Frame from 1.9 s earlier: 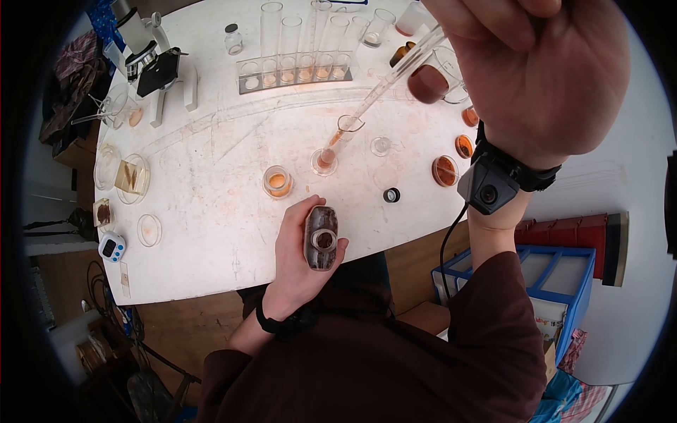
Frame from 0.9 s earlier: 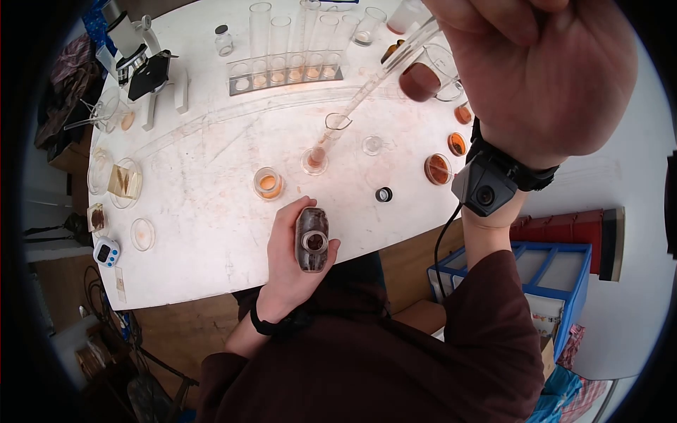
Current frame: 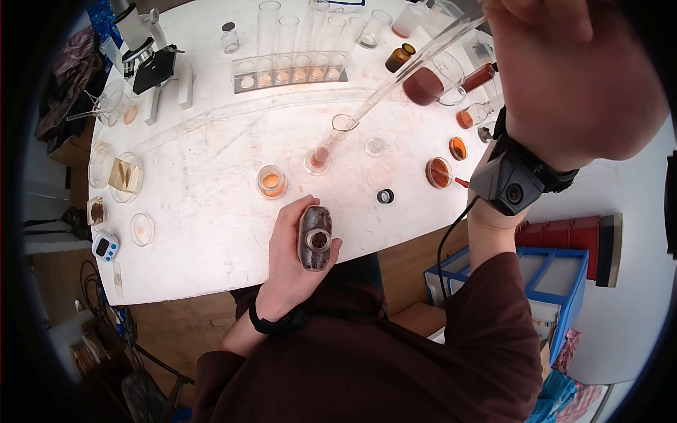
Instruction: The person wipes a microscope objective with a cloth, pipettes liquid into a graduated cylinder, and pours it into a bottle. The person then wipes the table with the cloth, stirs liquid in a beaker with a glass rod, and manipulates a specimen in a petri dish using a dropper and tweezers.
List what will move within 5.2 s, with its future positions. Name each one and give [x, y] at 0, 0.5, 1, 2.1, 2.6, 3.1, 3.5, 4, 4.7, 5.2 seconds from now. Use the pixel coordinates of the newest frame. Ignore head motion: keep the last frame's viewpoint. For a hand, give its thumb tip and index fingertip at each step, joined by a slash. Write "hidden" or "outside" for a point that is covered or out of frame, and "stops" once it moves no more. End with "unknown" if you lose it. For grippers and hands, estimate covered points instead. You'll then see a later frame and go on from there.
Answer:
glass pipette with blue bulb: [407, 70] [465, 53] [494, 172] [404, 256] [380, 261] [297, 278] [284, 282] [277, 287] [277, 295] [326, 284]

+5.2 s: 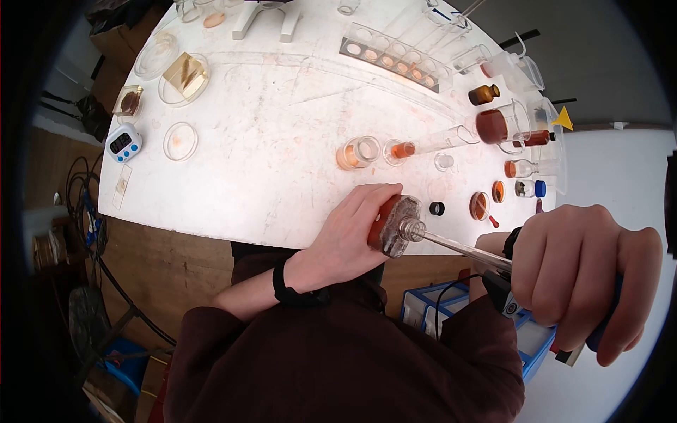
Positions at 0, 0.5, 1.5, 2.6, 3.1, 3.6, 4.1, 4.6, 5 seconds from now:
flat glass bottle of red-brown liquid: [395, 225] [395, 225] [393, 225] [417, 214] [414, 214] [415, 216] stops
glass pipette with blue bulb: [497, 262] [514, 266] [535, 282] [564, 265] [602, 218] [605, 182] [605, 145] [595, 129] [589, 131]
left hand: [398, 236]/[399, 187] [400, 239]/[400, 188] [400, 236]/[401, 188] [420, 225]/[426, 178] [418, 225]/[425, 179] [417, 226]/[425, 180] [418, 226]/[426, 183] stops

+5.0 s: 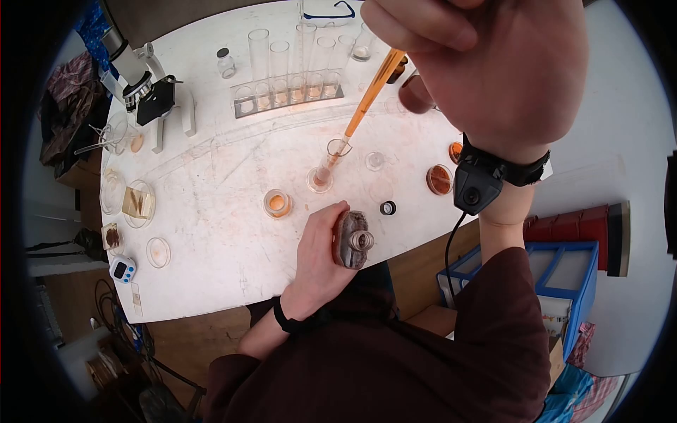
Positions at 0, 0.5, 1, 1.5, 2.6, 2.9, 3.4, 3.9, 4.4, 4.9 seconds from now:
glass pipette with blue bulb: [376, 87] [375, 98] [377, 95] [385, 100] [415, 108] [418, 107] [423, 102] [471, 91] [504, 214] [492, 253]

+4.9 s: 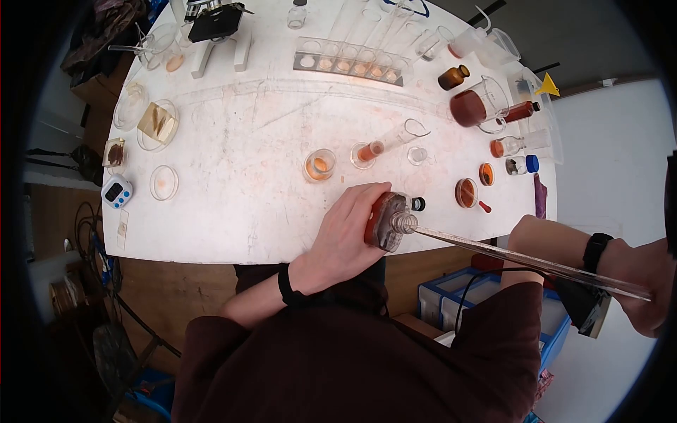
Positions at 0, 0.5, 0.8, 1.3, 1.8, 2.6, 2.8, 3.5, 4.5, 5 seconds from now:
glass pipette with blue bulb: [534, 262] [500, 257] [459, 266] [523, 265] [527, 262] [505, 232] [504, 227] stops

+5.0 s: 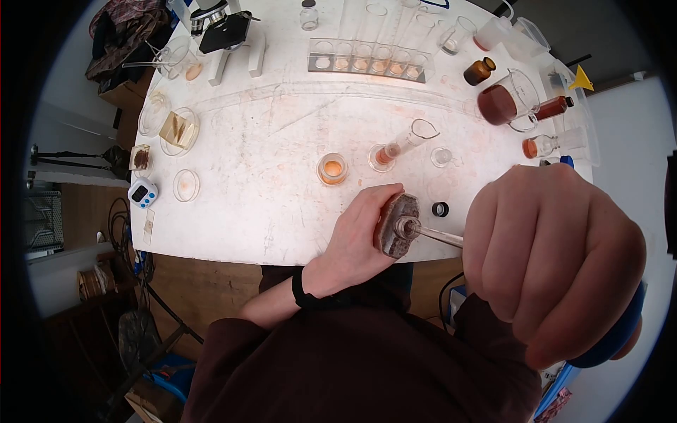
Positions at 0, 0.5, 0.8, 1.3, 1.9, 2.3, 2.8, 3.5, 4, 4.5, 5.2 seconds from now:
glass pipette with blue bulb: [497, 255] [485, 255] [476, 257] [497, 252] [499, 254] [512, 254] [527, 259] [544, 267] [548, 270] [547, 263] [556, 256]
right hand: [574, 373]/[530, 353] [614, 366]/[533, 353] unknown

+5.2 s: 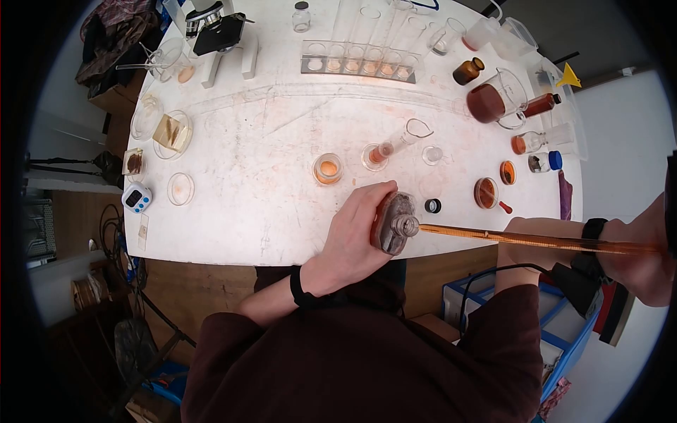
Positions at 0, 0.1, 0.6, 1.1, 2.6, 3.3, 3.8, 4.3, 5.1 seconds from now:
glass pipette with blue bulb: [548, 242] [548, 240] [551, 243] [559, 200] [528, 85] [536, 91] [541, 93] [553, 96] [580, 111]

